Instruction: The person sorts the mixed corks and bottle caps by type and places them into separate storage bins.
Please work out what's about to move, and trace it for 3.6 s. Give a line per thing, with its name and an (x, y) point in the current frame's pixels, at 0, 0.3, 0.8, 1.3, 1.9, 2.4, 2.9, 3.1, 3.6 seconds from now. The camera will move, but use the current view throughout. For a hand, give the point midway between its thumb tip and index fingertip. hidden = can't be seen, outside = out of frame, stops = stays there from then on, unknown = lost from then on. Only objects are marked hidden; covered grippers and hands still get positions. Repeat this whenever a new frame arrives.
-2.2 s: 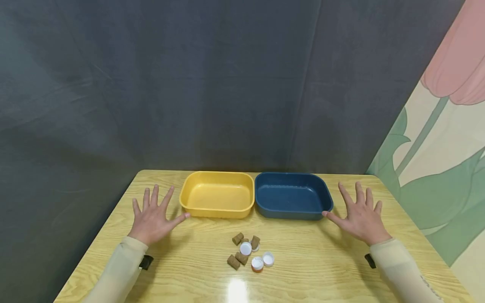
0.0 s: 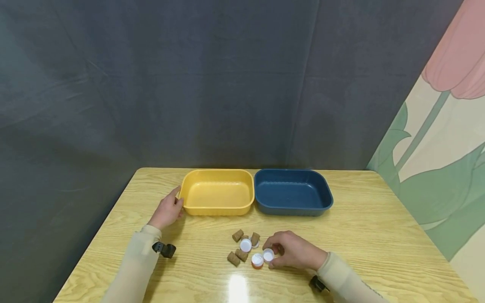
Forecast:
white bottle cap: (268, 255) (268, 255) (272, 243) (284, 214) (288, 187) (287, 181) (288, 186) (287, 189) (285, 190)
right hand: (272, 260) (272, 260) (276, 247) (287, 219) (292, 191) (291, 183) (293, 187) stops

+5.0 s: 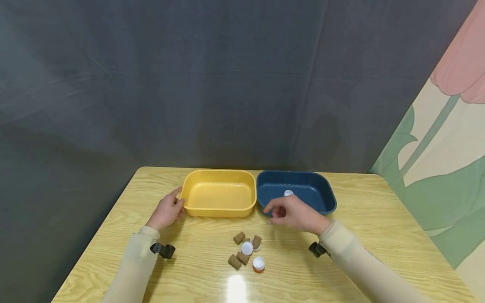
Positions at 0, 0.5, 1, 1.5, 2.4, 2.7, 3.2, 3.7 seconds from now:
brown cork: (256, 242) (256, 242) (256, 242) (256, 240) (241, 212) (234, 199) (228, 184) (225, 184)
right hand: (271, 220) (261, 239) (261, 243) (264, 240) (247, 212) (240, 201) (234, 186) (229, 186)

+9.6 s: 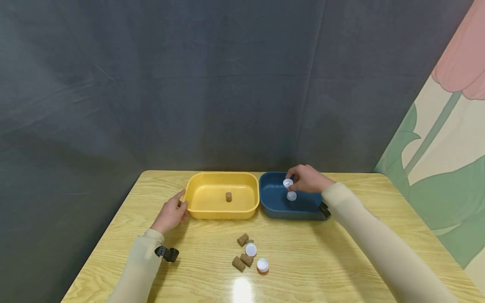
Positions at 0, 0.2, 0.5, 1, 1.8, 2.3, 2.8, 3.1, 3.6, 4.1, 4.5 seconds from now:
white bottle cap with inner markings: (288, 183) (286, 182) (283, 184) (282, 188) (278, 197) stops
right hand: (293, 187) (290, 185) (288, 186) (288, 189) (284, 190) (272, 206) (261, 242) (255, 254) (253, 260) stops

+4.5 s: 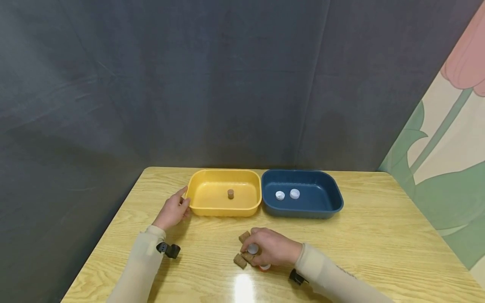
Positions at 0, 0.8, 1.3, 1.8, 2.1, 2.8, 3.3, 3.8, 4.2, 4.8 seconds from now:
brown cork: (248, 258) (245, 256) (244, 246) (245, 217) (244, 201) (238, 186) (237, 189) (236, 194) stops
right hand: (253, 258) (251, 257) (249, 248) (250, 218) (247, 202) (242, 188) (243, 187) (241, 189) (240, 189) (240, 203)

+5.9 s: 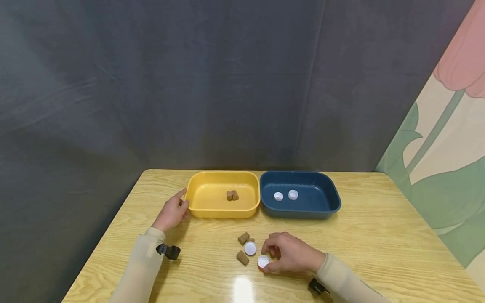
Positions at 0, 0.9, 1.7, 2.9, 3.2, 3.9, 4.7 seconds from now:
white bottle cap: (263, 261) (263, 252) (275, 224) (292, 184) (293, 181) (295, 184) (297, 189)
right hand: (269, 264) (270, 255) (281, 229) (297, 188) (298, 184) (302, 185) (305, 189)

